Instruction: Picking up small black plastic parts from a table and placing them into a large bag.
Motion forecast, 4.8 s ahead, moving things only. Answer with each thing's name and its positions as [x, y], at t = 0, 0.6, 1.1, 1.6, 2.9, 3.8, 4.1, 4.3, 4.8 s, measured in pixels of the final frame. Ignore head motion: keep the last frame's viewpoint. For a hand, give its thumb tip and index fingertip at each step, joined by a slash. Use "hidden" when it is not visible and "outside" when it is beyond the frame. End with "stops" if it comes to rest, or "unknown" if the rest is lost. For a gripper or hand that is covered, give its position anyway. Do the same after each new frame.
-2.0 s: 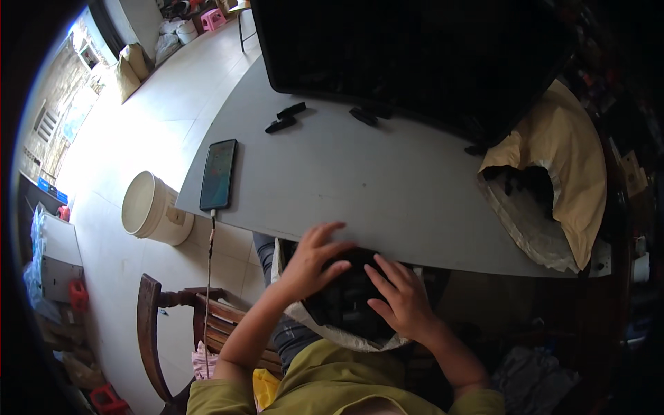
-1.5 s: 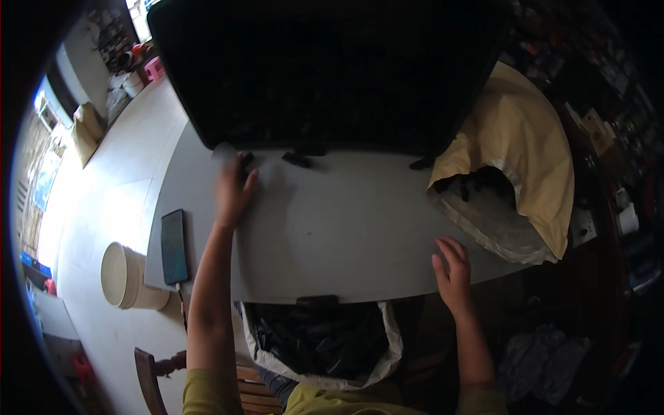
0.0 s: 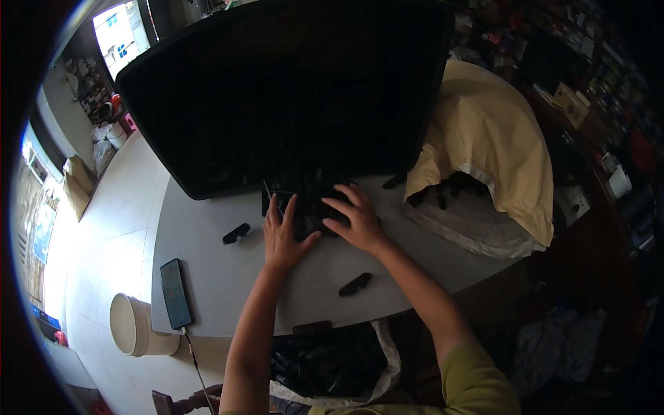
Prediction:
pile of black plastic parts: [311, 207] [312, 207] [329, 217] [328, 239] [319, 234] stops
left hand: [316, 235]/[292, 195] [358, 292]/[359, 247] [364, 235]/[360, 196] [319, 246]/[318, 221] [311, 310]/[310, 297] [313, 313]/[312, 299] stops
right hand: [326, 222]/[326, 199] [415, 179]/[423, 174] [396, 211]/[411, 193] [339, 236]/[351, 211] [343, 301]/[338, 290] [330, 305]/[320, 290] [336, 308]/[325, 293] [341, 308]/[332, 296] [333, 314]/[330, 300]

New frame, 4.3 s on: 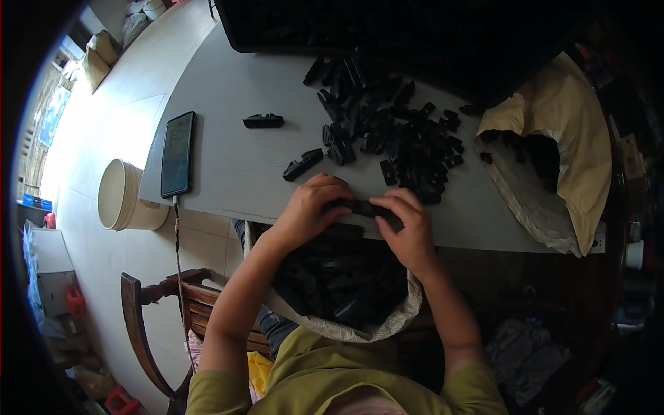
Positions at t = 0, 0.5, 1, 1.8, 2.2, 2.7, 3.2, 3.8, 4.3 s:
white sack of black parts: [342, 285] [342, 285] [328, 281] [323, 276] [331, 282] [330, 296] [326, 291] [328, 304] [334, 306]
long black plastic part: [423, 196] [423, 196] [423, 196] [423, 196] [423, 196] [423, 196] [423, 196] [423, 196] [387, 203]
left hand: [345, 213]/[350, 197] [344, 215]/[351, 200] [263, 243]/[253, 225] [263, 224]/[244, 206] [265, 251]/[259, 235] [258, 306]/[252, 288] [268, 214]/[268, 214] [260, 238]/[257, 227] [382, 201]/[388, 182]
right hand: [378, 218]/[375, 199] [365, 222]/[368, 204] [341, 281]/[329, 246] [316, 272]/[305, 226] [321, 295]/[312, 267] [326, 319]/[310, 298] [390, 230]/[391, 216] [408, 254]/[409, 248] [434, 190]/[436, 180]

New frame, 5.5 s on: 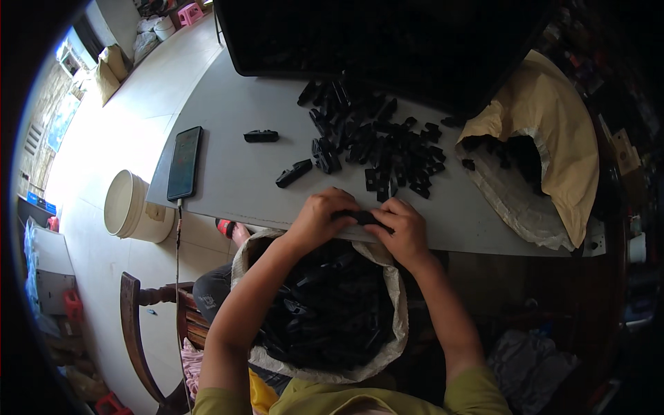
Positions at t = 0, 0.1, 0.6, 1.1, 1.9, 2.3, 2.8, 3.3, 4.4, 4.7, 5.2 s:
long black plastic part: [261, 136] [261, 136] [261, 136] [261, 136] [261, 136] [261, 136] [261, 136] [261, 136] [261, 136] [262, 152] [349, 197]
long black plastic part: [294, 173] [294, 173] [302, 182] [335, 221] hidden hidden hidden hidden hidden hidden hidden
long black plastic part: hidden hidden hidden hidden [321, 159] [321, 186] [331, 204] hidden hidden hidden hidden
small black plastic clip: hidden hidden [416, 190] [366, 222] hidden hidden hidden hidden hidden hidden hidden
small black plastic clip: hidden hidden hidden hidden [378, 195] [405, 190] [366, 204] hidden hidden hidden hidden
left hand: [352, 221]/[358, 207] [348, 228]/[355, 214] [298, 186]/[296, 173] [332, 227]/[335, 212] [323, 227]/[328, 214] [321, 195]/[325, 174] [329, 212]/[334, 196] [328, 218]/[334, 208] [319, 202]/[327, 190] [273, 154]/[265, 141] [336, 200]/[344, 188]
right hand: [369, 226]/[373, 213] [367, 229]/[371, 212] [409, 195]/[411, 184] [356, 227]/[357, 210] [364, 203]/[377, 188] [407, 191]/[403, 174] [359, 208]/[360, 191] [365, 199]/[358, 182] [354, 234]/[352, 216] [394, 183]/[401, 169] [396, 193]/[390, 179]

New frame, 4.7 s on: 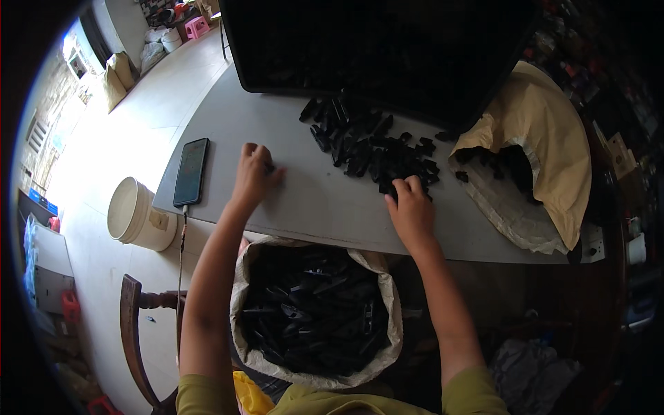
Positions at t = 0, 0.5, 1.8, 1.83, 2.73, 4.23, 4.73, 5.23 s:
long black plastic part: [265, 165] [346, 207] hidden hidden hidden hidden hidden hidden
long black plastic part: hidden hidden [350, 158] [346, 160] [343, 228] hidden hidden hidden
long black plastic part: hidden hidden hidden hidden hidden [375, 182] [355, 215] hidden
small black plastic clip: hidden hidden [389, 190] [389, 190] [372, 231] hidden hidden hidden
small black plastic clip: hidden hidden hidden hidden hidden [403, 205] [386, 224] hidden
left hand: [275, 167]/[268, 155] [334, 210]/[342, 200] [350, 166]/[346, 155] [348, 168]/[344, 155] [334, 238]/[339, 220] [366, 205]/[376, 193] [347, 222]/[354, 207] [341, 245]/[350, 236]
right hand: [390, 195]/[396, 181] [391, 204]/[385, 191] [385, 193]/[398, 175] [390, 193]/[402, 175] [364, 233]/[364, 217] [401, 214]/[398, 198] [377, 225]/[383, 210] [382, 219]/[395, 199]

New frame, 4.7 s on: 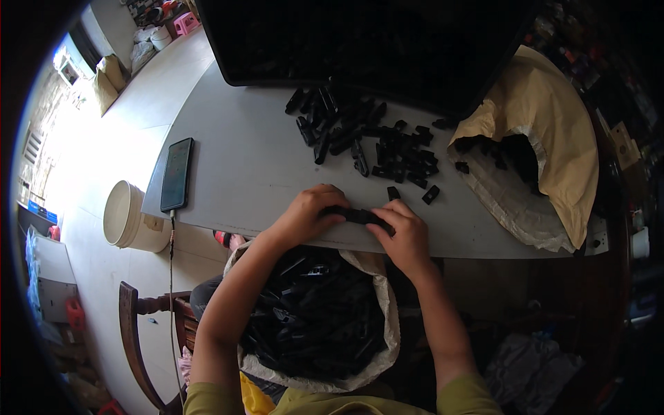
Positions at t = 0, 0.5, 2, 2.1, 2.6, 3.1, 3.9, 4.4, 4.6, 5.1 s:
long black plastic part: [321, 148] [321, 148] [321, 148] [321, 148] [340, 189] [342, 217] hidden hidden hidden hidden
long black plastic part: hidden hidden hidden hidden [357, 150] [357, 150] [364, 169] [353, 218] [355, 222] [358, 225]
small black plastic clip: hidden hidden [381, 173] [382, 172] [391, 197] [372, 219] hidden hidden hidden hidden
small black plastic clip: [431, 194] [431, 194] [431, 194] [431, 194] [431, 194] [431, 194] [434, 208] [387, 217] [386, 223] [384, 234]
left hand: [340, 221]/[347, 205] [333, 246]/[342, 236] [337, 235]/[341, 225] [334, 205]/[335, 198] [335, 208]/[337, 198] [339, 225]/[342, 211] [341, 181]/[344, 167] [348, 230]/[351, 216] stops
right hand: [371, 223]/[378, 207] [377, 217]/[390, 195] [376, 214]/[376, 195] [383, 191]/[382, 173] [383, 202]/[382, 183] [364, 226]/[362, 208] [423, 208]/[424, 187] [377, 221]/[376, 192] [374, 231]/[372, 203] [373, 241]/[373, 221]

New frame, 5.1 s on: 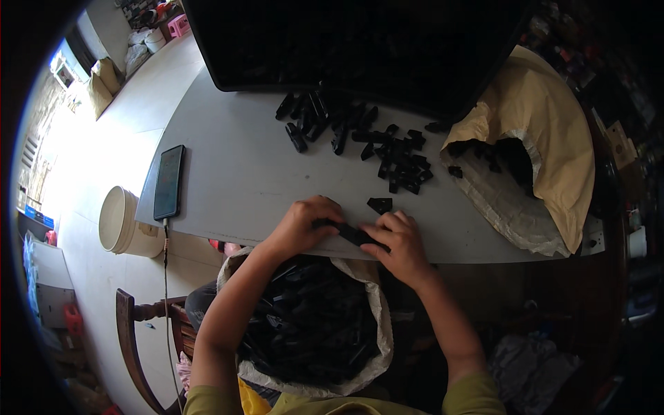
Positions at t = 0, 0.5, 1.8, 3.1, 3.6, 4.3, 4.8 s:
long black plastic part: hidden hidden [327, 176] [341, 229] hidden hidden hidden
small black plastic clip: hidden hidden hidden [398, 199] [398, 199] [389, 205] [389, 222]
left hand: [335, 234]/[340, 221] [335, 239]/[338, 226] [334, 193]/[330, 176] [328, 238]/[332, 224] [315, 236]/[320, 219] [322, 161]/[319, 122] [317, 215]/[309, 198]
right hand: [365, 247]/[364, 227] [371, 246]/[373, 227] [405, 201]/[414, 193] [359, 241]/[364, 226] [387, 207]/[402, 194] [389, 211]/[389, 191] [386, 224]/[394, 211]

